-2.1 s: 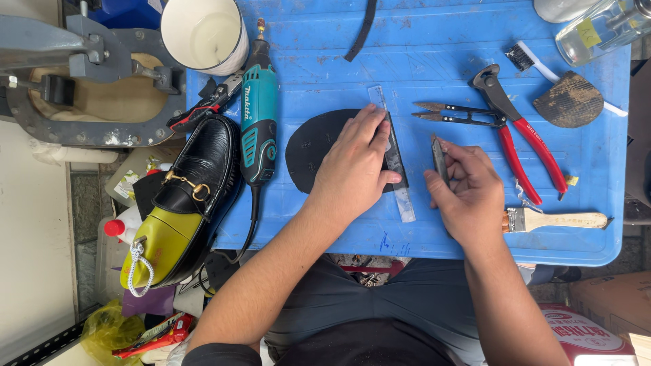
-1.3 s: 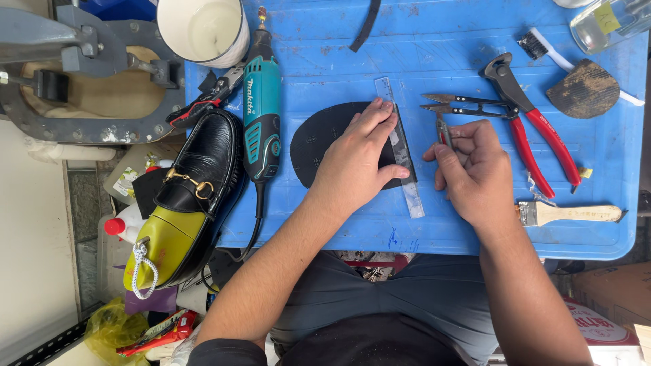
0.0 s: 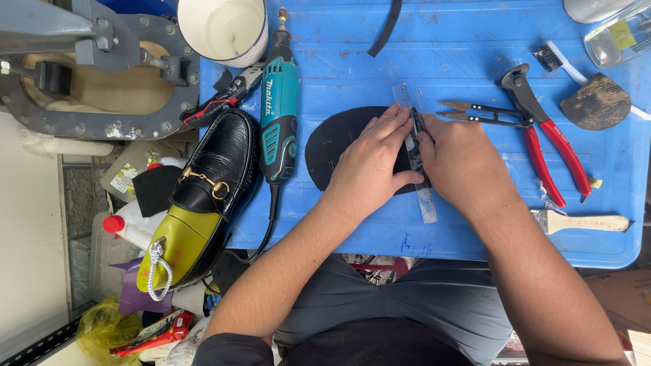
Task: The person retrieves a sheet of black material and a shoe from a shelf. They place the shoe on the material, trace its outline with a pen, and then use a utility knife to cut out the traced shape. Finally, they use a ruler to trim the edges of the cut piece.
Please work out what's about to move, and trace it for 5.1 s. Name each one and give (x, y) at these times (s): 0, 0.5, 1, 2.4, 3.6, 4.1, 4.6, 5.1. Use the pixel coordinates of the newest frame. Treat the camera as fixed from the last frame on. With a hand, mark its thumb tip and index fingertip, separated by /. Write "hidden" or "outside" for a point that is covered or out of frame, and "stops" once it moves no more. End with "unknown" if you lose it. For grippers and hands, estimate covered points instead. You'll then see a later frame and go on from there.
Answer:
utility knife: (419, 127) (417, 127) (418, 131) (427, 179) (453, 211) (445, 206) (430, 194) (434, 208)
right hand: (421, 134)/(424, 130) (419, 138)/(425, 122) (419, 145)/(426, 128) (432, 199)/(435, 179) (443, 214)/(442, 187) (438, 210)/(439, 185) (435, 209)/(435, 188) (436, 221)/(439, 198)

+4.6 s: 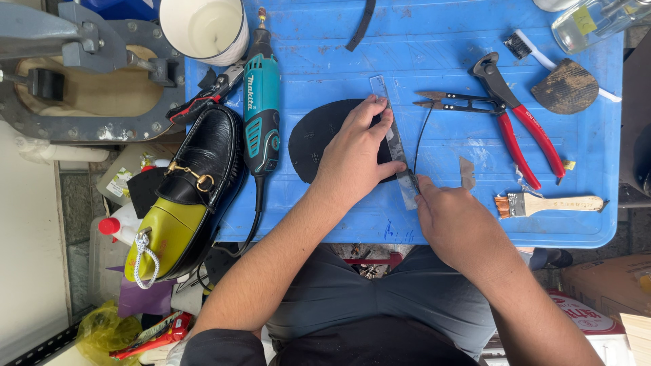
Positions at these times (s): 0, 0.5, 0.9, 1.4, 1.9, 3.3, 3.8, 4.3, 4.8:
black rubber half-sole sheet: (325, 134) (325, 133) (319, 134) (321, 133) (351, 188) (438, 39) (420, 18) (412, 41) (419, 39)
clear plastic ruler: (395, 142) (395, 142) (383, 143) (376, 147) (374, 136) (349, 122) stops
utility knife: (416, 186) (421, 199) (441, 215) (448, 196) (456, 158) stops
black loafer with green last: (189, 190) (189, 190) (189, 190) (189, 190) (189, 190) (189, 190) (189, 190) (189, 190) (197, 174)
left hand: (401, 171)/(388, 114) (401, 170)/(390, 113) (384, 171)/(389, 135) (384, 193)/(373, 177) (383, 148)/(345, 107) (351, 89)/(346, 76) (346, 101)/(362, 47) (327, 116)/(342, 60) (238, 200)/(176, 133)
right hand: (419, 199)/(420, 179) (421, 211)/(424, 189) (428, 215)/(427, 185) (437, 197)/(444, 181) (427, 183)/(447, 164) (443, 103)/(448, 61) (471, 51)/(455, 30) (440, 70)/(454, 50) (431, 83)/(446, 46)

